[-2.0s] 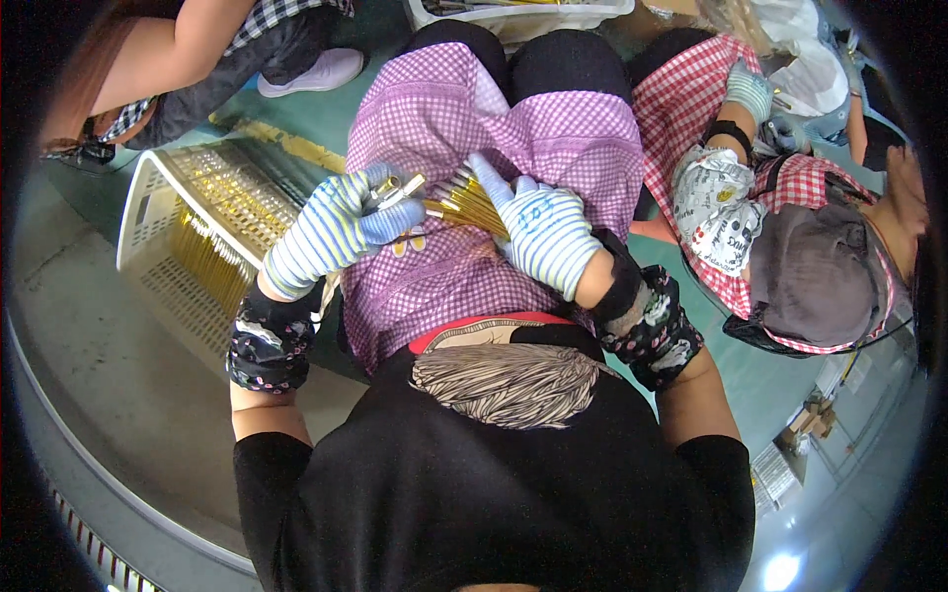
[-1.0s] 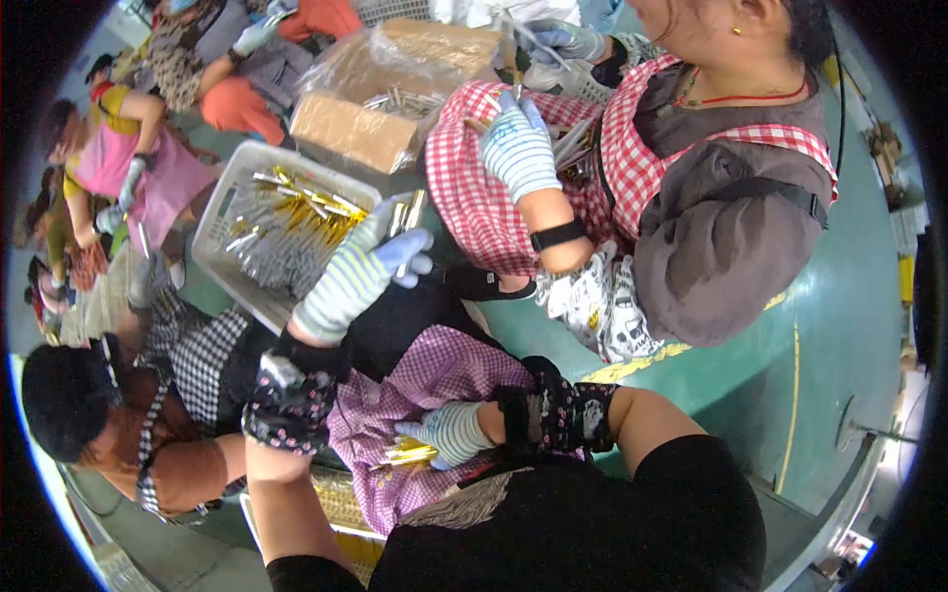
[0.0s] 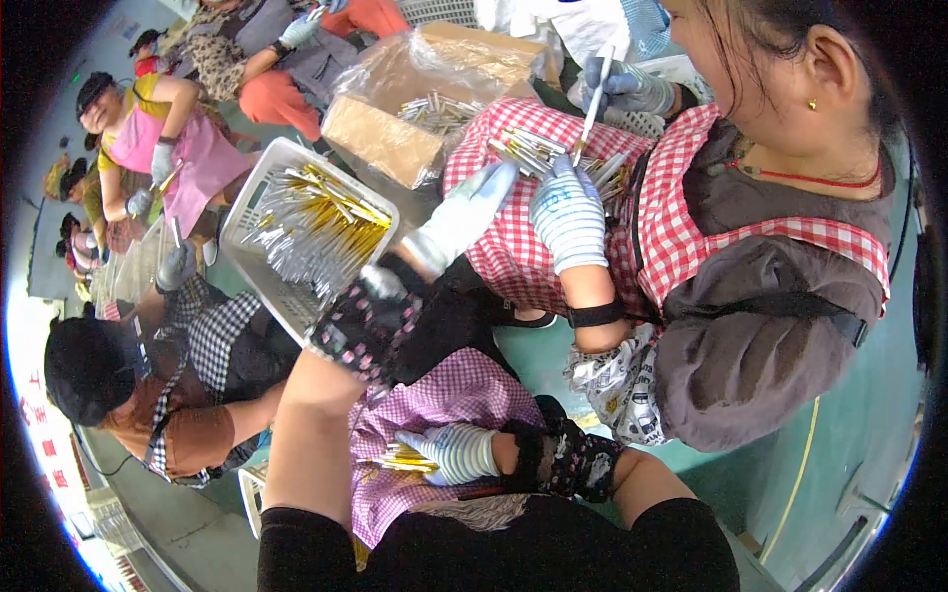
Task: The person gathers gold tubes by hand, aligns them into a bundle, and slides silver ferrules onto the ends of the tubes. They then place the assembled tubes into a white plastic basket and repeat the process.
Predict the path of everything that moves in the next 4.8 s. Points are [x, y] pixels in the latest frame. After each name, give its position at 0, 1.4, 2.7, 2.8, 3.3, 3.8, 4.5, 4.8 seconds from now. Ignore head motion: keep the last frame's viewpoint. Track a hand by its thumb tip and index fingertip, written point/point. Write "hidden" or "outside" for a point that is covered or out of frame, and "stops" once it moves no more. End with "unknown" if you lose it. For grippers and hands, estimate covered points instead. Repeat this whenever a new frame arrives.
bundle of gold tubes with white tips: [410, 459] [436, 483] [423, 465] [417, 457] [366, 446] [315, 392] [396, 476] [404, 481]
left hand: [501, 186]/[508, 170] [398, 528]/[376, 512] [420, 478]/[371, 445] [401, 452]/[369, 421] [327, 418]/[321, 388] [250, 353]/[232, 325] [356, 462]/[346, 429] [349, 462]/[372, 429]
right hand: [427, 478]/[400, 430] [449, 505]/[410, 475] [429, 490]/[399, 448] [418, 479]/[390, 436] [349, 446]/[331, 417] [271, 375]/[268, 360] [382, 494]/[365, 452] [397, 491]/[381, 465]

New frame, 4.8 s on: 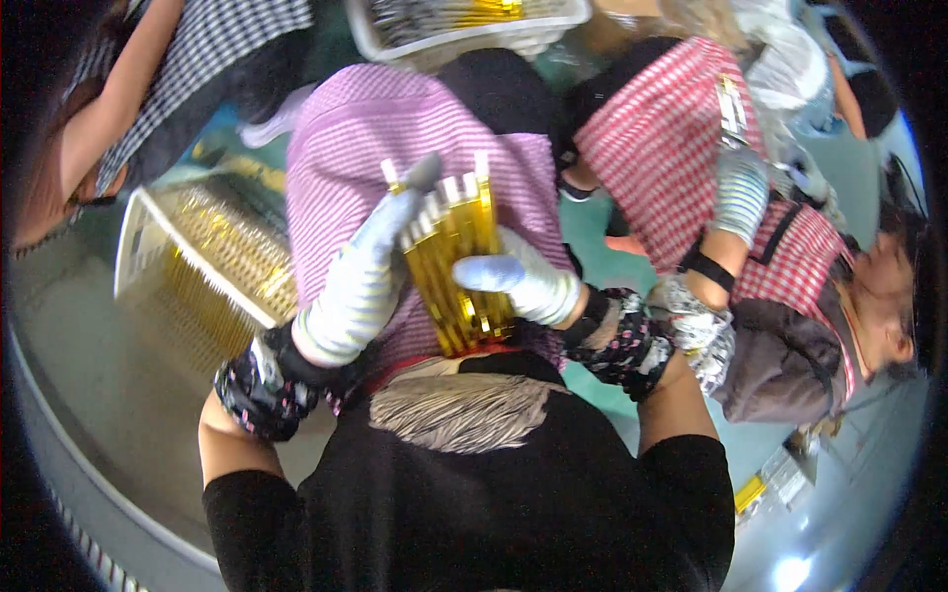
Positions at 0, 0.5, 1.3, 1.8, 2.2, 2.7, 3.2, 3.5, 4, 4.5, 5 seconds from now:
bundle of gold tubes with white tips: [456, 262] [438, 270] [442, 282] [437, 258] [430, 231] [274, 258] [225, 295] [240, 296] [234, 296] [169, 331] [219, 331]
left hand: [399, 193]/[436, 169] [344, 177]/[387, 140] [414, 219]/[368, 138] [473, 293]/[473, 210] [475, 262]/[486, 188] [291, 238]/[306, 182] [203, 298]/[202, 237] [217, 310]/[228, 228] [207, 306]/[221, 227] [175, 322]/[163, 305] [227, 337]/[219, 308]
right hand: [458, 272]/[417, 222] [451, 277]/[400, 241] [441, 309]/[406, 277] [425, 300]/[408, 227] [433, 262]/[434, 144] [266, 274]/[179, 204] [202, 330]/[144, 283] [213, 293]/[168, 253] [236, 303]/[184, 274] [280, 268]/[242, 237] [284, 264]/[265, 231]

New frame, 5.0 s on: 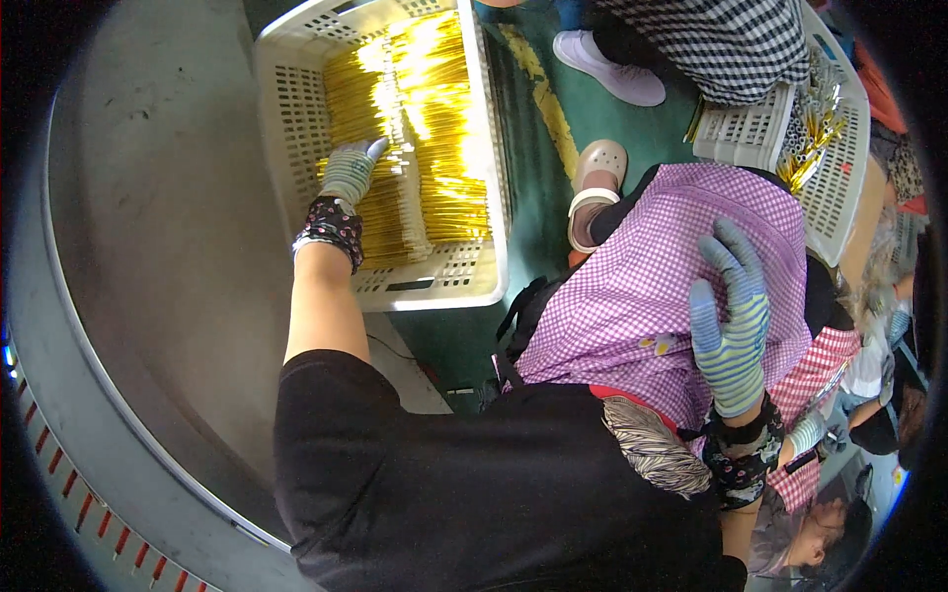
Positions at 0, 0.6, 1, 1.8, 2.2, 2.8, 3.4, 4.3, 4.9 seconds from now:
bundle of gold tubes with silver ferrules: hidden hidden hidden hidden hidden hidden [734, 106] [787, 106] [882, 254]
left hand: [361, 169]/[382, 138] [415, 163]/[414, 123] [422, 150]/[422, 134] [624, 89]/[659, 64] [802, 164]/[811, 154] [792, 131]/[782, 118] [768, 131]/[755, 101] [817, 124]/[801, 127] [877, 262]/[881, 232]
right hand: [700, 284]/[705, 242] [702, 284]/[705, 245] [729, 309]/[740, 273] [801, 337]/[822, 318] [868, 329]/[868, 305] [756, 114]/[751, 114] [720, 108]/[709, 110] [806, 129]/[783, 108] [887, 274]/[871, 226]

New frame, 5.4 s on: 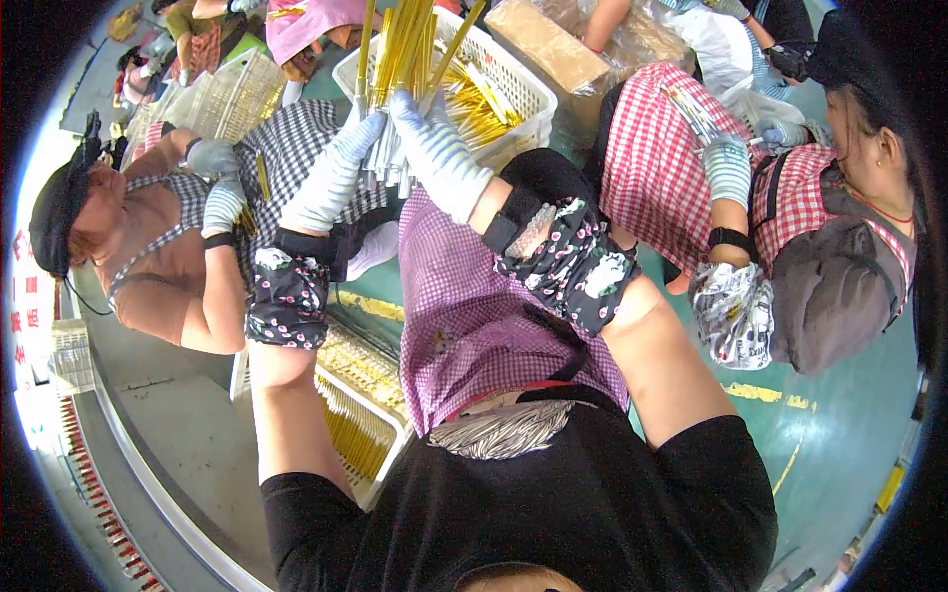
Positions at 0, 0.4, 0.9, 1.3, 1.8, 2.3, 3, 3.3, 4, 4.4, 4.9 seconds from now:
bundle of gold tubes with silver ferrules: [398, 96] [492, 232] [483, 303] [499, 300] [485, 298] [520, 321] [525, 328] [524, 331] [518, 323] stops
left hand: [376, 116]/[393, 97] [454, 291]/[467, 222] [463, 344]/[478, 272] [477, 338]/[480, 263] [502, 319]/[465, 241] [489, 358]/[523, 252] [529, 358]/[554, 292] [528, 365]/[552, 300] [524, 360]/[542, 297] [524, 355]/[541, 290] [519, 356]/[531, 288]
right hand: [395, 98]/[405, 87] [486, 260]/[467, 242] [474, 332]/[448, 320] [507, 282]/[479, 279] [478, 282]/[465, 262] [509, 353]/[500, 313] [613, 256]/[617, 244] [534, 251]/[552, 237] [537, 241]/[542, 220] [636, 184]/[642, 154] [455, 205]/[451, 184]

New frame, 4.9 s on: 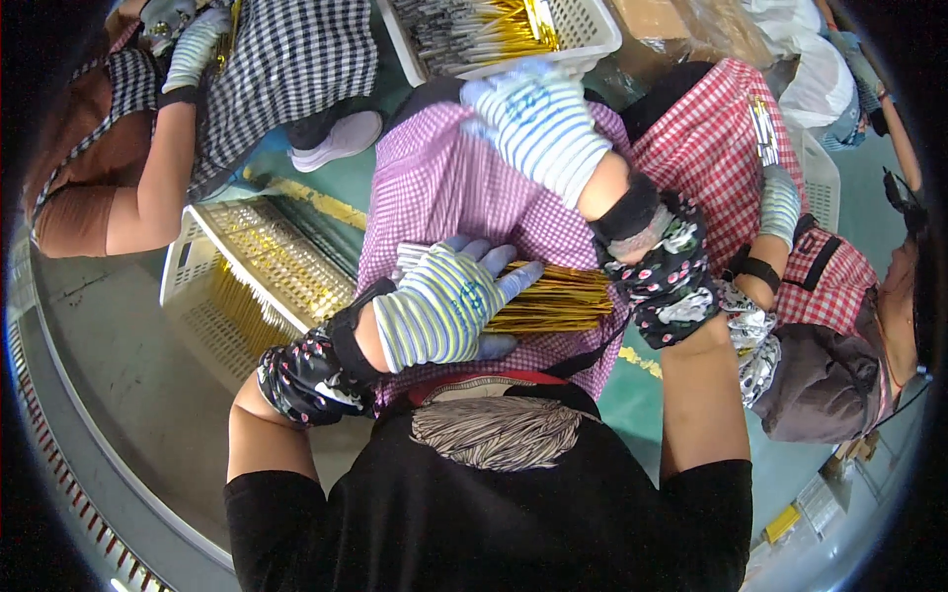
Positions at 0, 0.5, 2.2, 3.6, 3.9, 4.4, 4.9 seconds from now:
bundle of gold tubes with silver ferrules: [511, 293] [505, 313] stops
handful of silver ferrules: hidden hidden hidden [452, 244] [495, 257] [462, 255] [427, 247]
left hand: [502, 340]/[538, 261] [465, 269]/[483, 199] [453, 256]/[469, 227] [456, 259]/[455, 232] [479, 272]/[484, 238] [485, 309]/[480, 288] [439, 306]/[438, 279]
right hand: [466, 123]/[469, 94] [506, 158]/[498, 128] [522, 267]/[521, 240] [535, 289]/[527, 258] [524, 271]/[538, 257] [530, 285]/[542, 257] [562, 262]/[578, 250]

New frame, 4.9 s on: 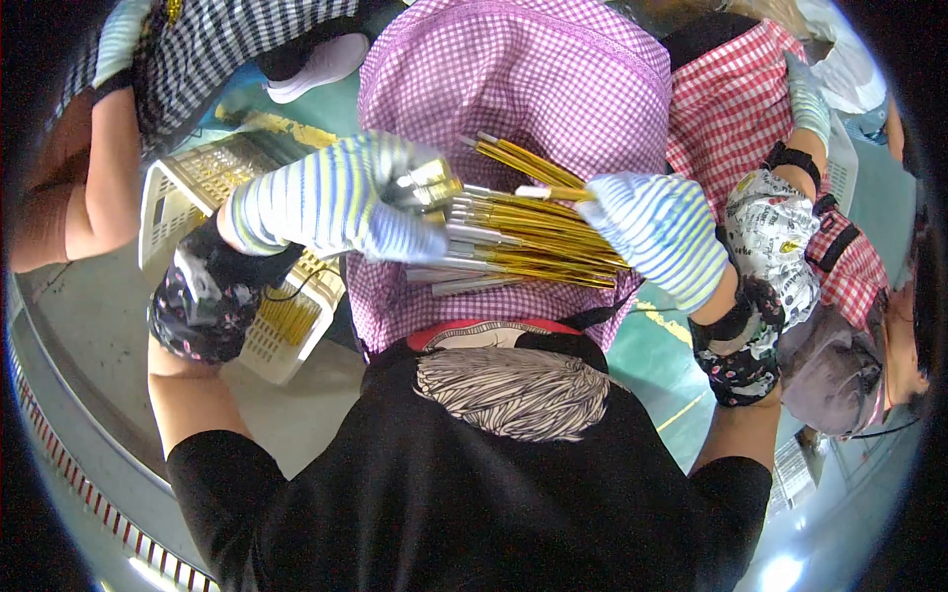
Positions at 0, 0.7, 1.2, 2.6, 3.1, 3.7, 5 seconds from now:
handful of silver ferrules: [424, 184] [553, 222] [511, 243] [499, 257] [432, 136] [580, 126] [656, 105]
left hand: [439, 254]/[436, 221] [545, 241]/[569, 200] [501, 272]/[517, 220] [492, 325]/[534, 261] [485, 161]/[490, 137] [613, 184]/[635, 148] [521, 213]/[523, 193]
right hand: [580, 205]/[598, 193] [571, 243]/[572, 215] [554, 264]/[561, 247] [567, 273]/[593, 250] [562, 257]/[575, 227] [537, 211]/[542, 156] [623, 134]/[620, 103]

